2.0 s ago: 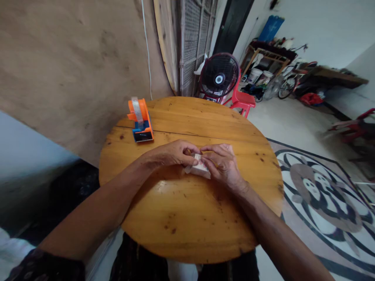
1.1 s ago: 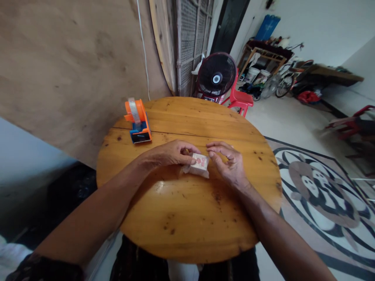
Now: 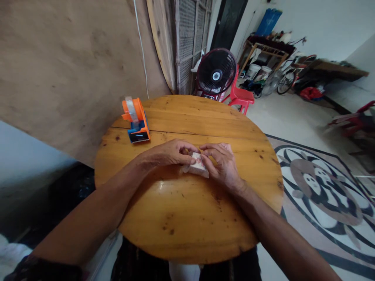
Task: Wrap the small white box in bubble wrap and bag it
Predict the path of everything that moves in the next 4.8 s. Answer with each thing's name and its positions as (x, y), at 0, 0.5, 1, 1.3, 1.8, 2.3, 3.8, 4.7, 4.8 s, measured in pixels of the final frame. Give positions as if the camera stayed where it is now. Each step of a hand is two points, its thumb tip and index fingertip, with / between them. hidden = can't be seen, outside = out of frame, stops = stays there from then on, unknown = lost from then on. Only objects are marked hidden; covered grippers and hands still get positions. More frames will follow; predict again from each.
small white box with red logo: (199, 163) (198, 163) (200, 162) (202, 158) (203, 156) (203, 155) (199, 162) stops
pinkish bubble wrap sheet: (197, 166) (196, 166) (197, 164) (200, 156) (202, 154) (202, 154) (198, 164) stops
left hand: (195, 161)/(201, 158) (195, 161)/(199, 155) (193, 158)/(194, 155) (194, 152)/(197, 139) (195, 156)/(201, 143) (195, 155)/(201, 141) (195, 158)/(200, 153) (197, 159)/(202, 155) (198, 159)/(202, 155)
right hand: (203, 157)/(202, 158) (208, 159)/(209, 162) (202, 175)/(201, 149) (208, 165)/(206, 142) (208, 165)/(207, 141) (208, 164)/(207, 144) (201, 159)/(201, 154) (202, 156)/(199, 155) (203, 155)/(200, 155)

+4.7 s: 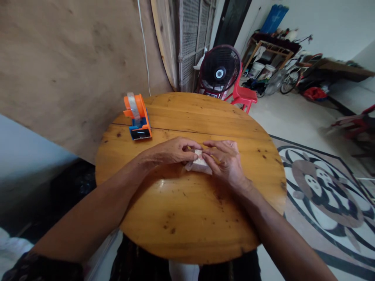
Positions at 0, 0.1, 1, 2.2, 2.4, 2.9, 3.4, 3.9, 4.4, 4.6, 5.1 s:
left hand: (200, 157)/(204, 154) (200, 157)/(205, 154) (199, 158)/(204, 155) (188, 167)/(196, 153) (191, 166)/(195, 162) (192, 162)/(197, 153) (196, 133)/(202, 134) (198, 137)/(210, 137) (190, 134)/(200, 131) (196, 136)/(205, 132) (181, 132)/(186, 134)
right hand: (204, 155)/(202, 154) (206, 154)/(202, 154) (208, 157)/(202, 156) (214, 169)/(210, 152) (213, 168)/(207, 162) (220, 160)/(214, 150) (226, 138)/(208, 133) (217, 137)/(201, 133) (222, 137)/(204, 132) (217, 138)/(200, 133) (218, 141)/(214, 139)

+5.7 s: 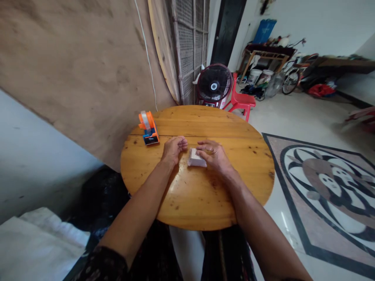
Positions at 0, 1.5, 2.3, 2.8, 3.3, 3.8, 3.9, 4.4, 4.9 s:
left hand: (183, 138)/(183, 138) (197, 152)/(196, 145) (198, 158)/(199, 142) (199, 162)/(204, 141) (199, 156)/(202, 141) (194, 150)/(194, 148) (194, 150)/(195, 147) (195, 152)/(201, 148) (195, 151)/(202, 150)
right hand: (197, 152)/(195, 150) (201, 148)/(201, 152) (203, 145)/(203, 149) (212, 138)/(210, 144) (211, 137)/(210, 142) (205, 132)/(206, 136) (205, 133)/(206, 136) (206, 135)/(207, 138) (209, 132)/(211, 140)

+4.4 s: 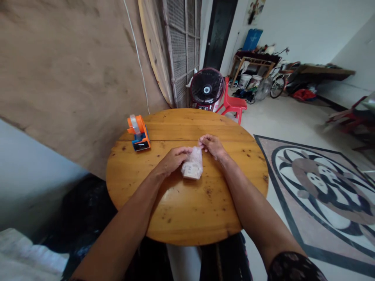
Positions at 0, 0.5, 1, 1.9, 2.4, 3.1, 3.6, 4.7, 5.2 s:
left hand: (189, 157)/(196, 153) (189, 157)/(196, 155) (188, 157)/(197, 154) (188, 154)/(193, 143) (186, 152)/(190, 147) (192, 152)/(190, 155) (189, 154)/(186, 156) unknown
right hand: (200, 139)/(201, 142) (203, 136)/(205, 145) (191, 148)/(199, 157) (198, 146)/(200, 151) (212, 145)/(211, 150) (207, 142)/(207, 145) (204, 141)/(205, 142) (212, 141)/(213, 143) (211, 140)/(213, 144)

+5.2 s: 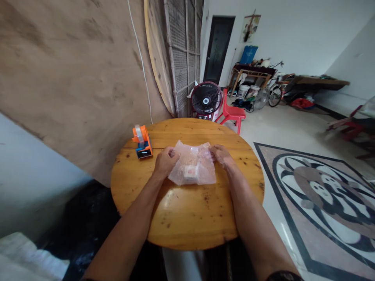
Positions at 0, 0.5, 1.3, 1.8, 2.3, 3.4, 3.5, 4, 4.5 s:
pinkish bubble wrap sheet: (192, 163) (192, 164) (192, 167) (193, 169) (193, 176) (194, 177) (193, 178) stops
left hand: (178, 154)/(177, 153) (178, 151)/(176, 152) (184, 160)/(188, 157) (182, 159)/(187, 154) (190, 151)/(193, 153) (185, 150)/(186, 151) (186, 150)/(187, 151) (186, 150)/(187, 149) (183, 152)/(187, 153)
right hand: (209, 149)/(211, 152) (208, 150)/(208, 150) (205, 152)/(204, 152) (203, 151)/(201, 145) (202, 151)/(200, 149) (206, 149)/(205, 144) (201, 150)/(200, 147) (197, 160)/(196, 157) (196, 158)/(198, 156)

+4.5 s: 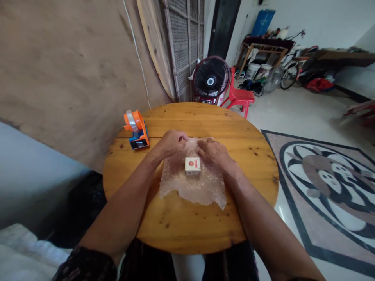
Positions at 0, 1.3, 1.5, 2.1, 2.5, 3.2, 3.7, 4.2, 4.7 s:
small white box with red logo: (193, 165) (193, 165) (190, 166) (240, 164) stops
left hand: (183, 142)/(188, 143) (190, 146)/(200, 147) (189, 145)/(202, 149) (189, 146)/(200, 153) (190, 160)/(201, 154) (182, 158)/(190, 153) (179, 174)/(190, 150) (183, 175)/(190, 150) (184, 179)/(188, 152)
right hand: (198, 149)/(200, 146) (203, 153)/(199, 149) (195, 169)/(185, 154) (242, 169)/(243, 156) (196, 169)/(184, 155) (199, 160)/(203, 149) (208, 159)/(205, 149) (209, 157)/(204, 148) (200, 161)/(202, 151)

